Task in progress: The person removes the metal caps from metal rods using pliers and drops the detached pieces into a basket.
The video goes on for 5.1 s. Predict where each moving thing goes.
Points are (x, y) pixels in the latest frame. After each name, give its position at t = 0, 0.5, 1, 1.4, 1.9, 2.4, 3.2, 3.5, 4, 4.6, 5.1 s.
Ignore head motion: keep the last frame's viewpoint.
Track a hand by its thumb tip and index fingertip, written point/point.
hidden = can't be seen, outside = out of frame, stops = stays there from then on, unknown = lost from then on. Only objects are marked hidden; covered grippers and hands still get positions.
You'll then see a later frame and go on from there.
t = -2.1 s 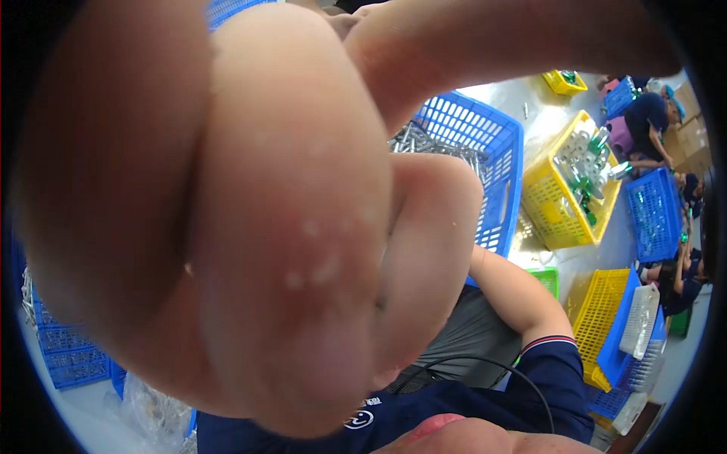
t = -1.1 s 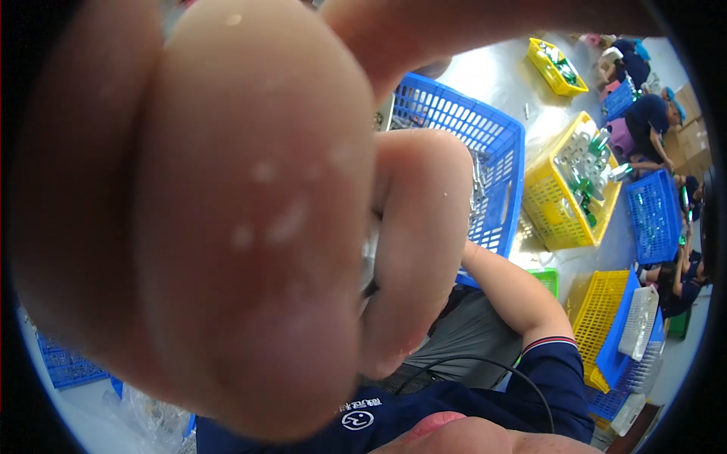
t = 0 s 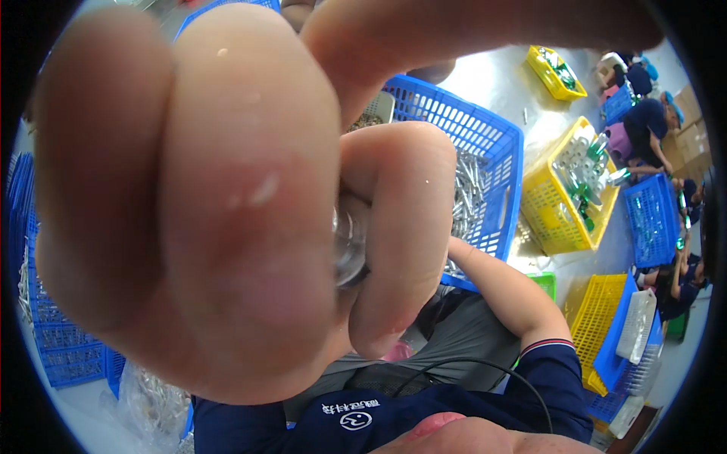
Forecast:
silver metal rod: (348, 242) (327, 266) (345, 259) (333, 269) (130, 264) (174, 163) (325, 198) (215, 55) hidden hidden hidden
left hand: (307, 365)/(377, 374) (321, 338)/(393, 356) (413, 410)/(446, 400) (475, 350)/(489, 356) outside (41, 113)/(141, 241) (307, 176)/(331, 173) (204, 51)/(220, 51) (435, 182)/(429, 184) (411, 211)/(413, 209) (457, 212)/(452, 218)
right hand: (407, 255)/(411, 245) (407, 255)/(411, 244) (408, 255)/(413, 246) (406, 256)/(413, 245) (407, 256)/(413, 246) (407, 256)/(414, 245) (406, 257)/(414, 243) (406, 257)/(413, 241) (445, 202)/(457, 201) (462, 212)/(474, 212) (479, 191)/(479, 196)

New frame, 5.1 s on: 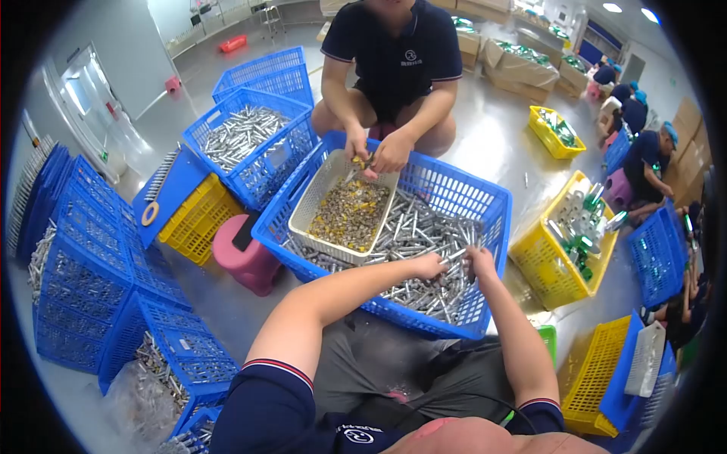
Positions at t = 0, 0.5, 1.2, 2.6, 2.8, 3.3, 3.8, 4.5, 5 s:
dark-handled pliers: (471, 252) (477, 245) (462, 237) (450, 250) (450, 250) (451, 247) (452, 248) (457, 245) (460, 251)
silver metal rod: (452, 258) (453, 314) hidden (433, 256) (433, 257) (433, 257) (432, 257) (433, 268) (408, 253)
left hand: (448, 267)/(444, 273) (461, 304)/(452, 314) (439, 268)/(448, 265) (433, 260)/(431, 267) (432, 260)/(429, 266) (432, 260)/(431, 266) (432, 261)/(431, 265) (426, 270)/(435, 272) (402, 263)/(407, 251)
right hand: (467, 247)/(468, 253) (463, 254)/(462, 256) (451, 249)/(452, 248) (443, 256)/(442, 260) (443, 256)/(443, 258) (443, 250)/(443, 256) (444, 253)/(444, 258) (452, 241)/(448, 247) (455, 240)/(451, 247)

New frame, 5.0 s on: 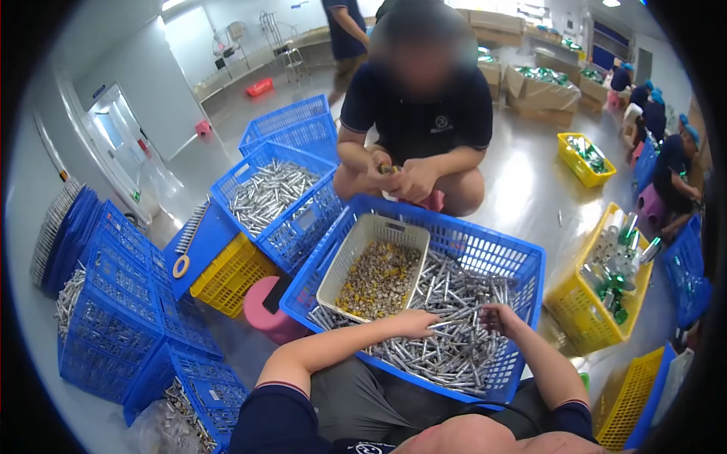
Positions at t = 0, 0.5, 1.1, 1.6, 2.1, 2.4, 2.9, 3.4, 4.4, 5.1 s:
dark-handled pliers: (491, 317) (473, 332) (482, 341) (480, 331) (484, 331) (505, 314) (503, 293) (485, 292) (461, 292) (464, 308)
silver metal rod: (437, 325) (386, 290) hidden hidden hidden hidden hidden hidden hidden hidden
silver metal rod: hidden hidden hidden hidden hidden hidden (465, 328) (446, 289) stops
left hand: (431, 336)/(436, 322) (390, 298)/(390, 283) (331, 267)/(332, 269) (438, 358)/(443, 349) (444, 343)/(438, 339) (451, 318)/(446, 313) (469, 341)/(475, 326) (446, 275)/(453, 279) (450, 283)/(448, 277) (450, 287)/(447, 282)
right hand: (486, 305)/(482, 312) (467, 325)/(460, 322) (475, 332)/(470, 326) (471, 321)/(469, 326) (476, 336)/(480, 333) (495, 319)/(501, 318) (490, 291)/(491, 296) (478, 291)/(487, 280) (463, 305)/(472, 287) (460, 315)/(456, 314)

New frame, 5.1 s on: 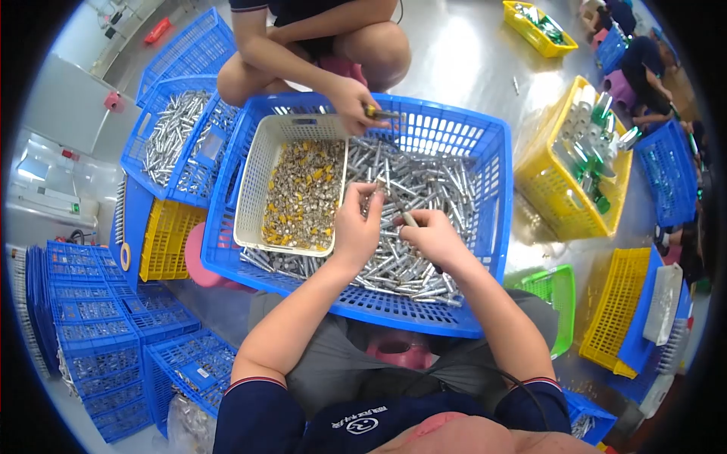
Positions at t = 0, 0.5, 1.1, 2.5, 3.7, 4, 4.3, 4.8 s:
dark-handled pliers: (407, 219) (466, 216) (401, 206) (424, 202) (406, 214) (422, 210) (427, 231) (422, 216)
silver metal rod: (369, 202) (359, 209) (370, 214) (375, 192) (290, 182) (344, 205) (392, 236) (393, 217)
left hand: (379, 195)/(374, 187) (358, 186)/(360, 191) (363, 188)/(378, 196) (382, 193)/(387, 190) (294, 172)/(288, 177) (327, 158)/(352, 150) (381, 196)/(415, 181) (400, 204)/(407, 170)
right hand: (401, 232)/(397, 227) (455, 191)/(452, 195) (406, 225)/(405, 204) (411, 213)/(414, 210) (391, 230)/(389, 219) (411, 241)/(417, 215) (421, 258)/(425, 219) (425, 243)/(433, 208)

